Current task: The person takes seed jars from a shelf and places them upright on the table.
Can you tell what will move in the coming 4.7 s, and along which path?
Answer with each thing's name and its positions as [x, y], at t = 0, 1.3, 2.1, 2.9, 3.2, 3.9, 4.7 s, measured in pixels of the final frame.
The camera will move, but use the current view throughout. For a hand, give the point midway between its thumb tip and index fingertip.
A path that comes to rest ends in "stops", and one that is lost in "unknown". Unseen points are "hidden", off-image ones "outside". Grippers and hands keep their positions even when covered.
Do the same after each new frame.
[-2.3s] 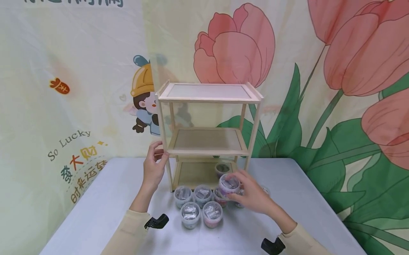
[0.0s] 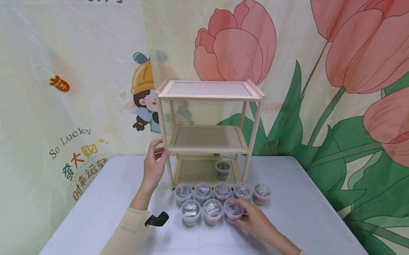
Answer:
clear lidded seed jar with purple label: [223, 169] [222, 169] [221, 169] [221, 169] [227, 171] [248, 178] [262, 197]
right hand: [230, 215] [219, 170] [219, 170] [217, 169] [223, 173] [243, 180] [256, 200]

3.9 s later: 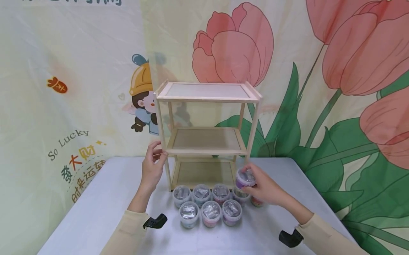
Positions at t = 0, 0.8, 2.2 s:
clear lidded seed jar with purple label: [246, 179] [260, 198] [255, 213]
right hand: [241, 181] [255, 201] [251, 217]

